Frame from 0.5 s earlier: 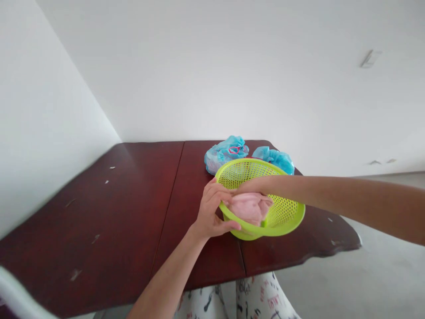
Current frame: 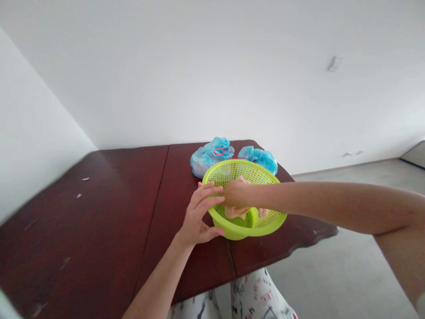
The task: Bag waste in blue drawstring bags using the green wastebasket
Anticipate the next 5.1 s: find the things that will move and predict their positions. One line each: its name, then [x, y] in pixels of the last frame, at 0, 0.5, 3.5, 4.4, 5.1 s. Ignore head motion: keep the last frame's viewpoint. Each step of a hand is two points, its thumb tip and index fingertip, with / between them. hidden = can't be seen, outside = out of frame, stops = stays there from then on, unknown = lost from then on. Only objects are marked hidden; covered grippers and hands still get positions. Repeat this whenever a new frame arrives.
pink towel: hidden [251, 209] [142, 191] [140, 197] [140, 197]
green plastic wastebasket: [243, 200] [243, 200] [225, 196] stops
blue drawstring bag: [211, 156] [211, 156] [211, 156] [211, 156] [221, 152]
left hand: [225, 237]/[224, 200] [220, 223]/[222, 198] [156, 195]/[144, 186] [199, 151]/[201, 148] [221, 162]/[224, 156]

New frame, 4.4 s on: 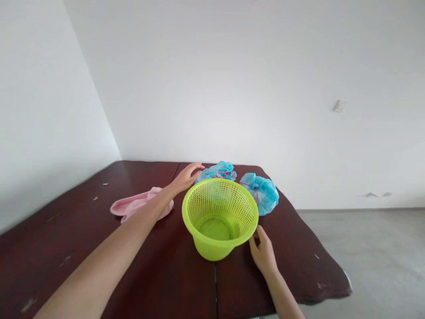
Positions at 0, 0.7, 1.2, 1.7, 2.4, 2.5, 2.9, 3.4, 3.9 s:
left hand: [202, 173]/[205, 170] [222, 186]/[225, 180] [215, 179]/[213, 178] [212, 173]/[211, 173] [213, 170]/[209, 169] [213, 171]/[209, 170] [211, 172]/[207, 171] [205, 168]/[203, 168] [214, 176]/[212, 172]
right hand: [250, 234]/[246, 228] [243, 246]/[234, 229] [253, 202]/[251, 201] [214, 177]/[215, 173] [220, 169]/[218, 174] [219, 171]/[218, 174] [217, 175]/[219, 176] [228, 166]/[225, 167] [214, 177]/[215, 178]

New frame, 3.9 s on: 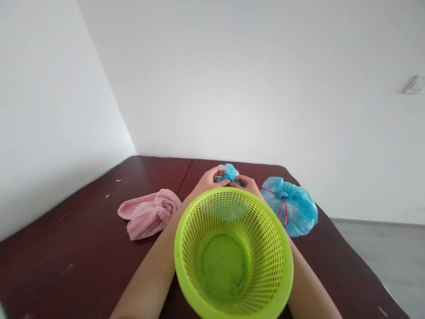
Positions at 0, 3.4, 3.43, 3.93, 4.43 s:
left hand: [229, 180]/[227, 174] [193, 154]/[193, 158] [193, 154]/[193, 158] [198, 152]/[196, 158] [199, 156]/[193, 152]
right hand: [229, 182]/[230, 182] [251, 173]/[256, 172] [252, 172]/[256, 172] [240, 178]/[244, 176] [255, 168]/[257, 169]

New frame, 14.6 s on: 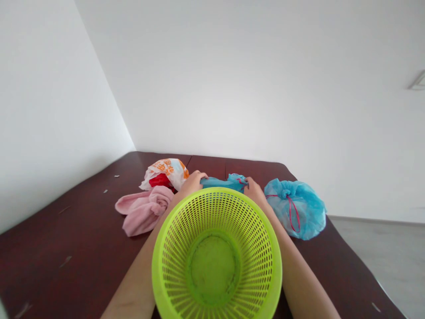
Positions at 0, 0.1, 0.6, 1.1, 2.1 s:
blue drawstring bag: [224, 183] [224, 179] [216, 169] [247, 124] [416, 271]
left hand: [201, 185]/[208, 180] [195, 178]/[203, 170] [208, 155]/[214, 151] [269, 53]/[254, 71] unknown

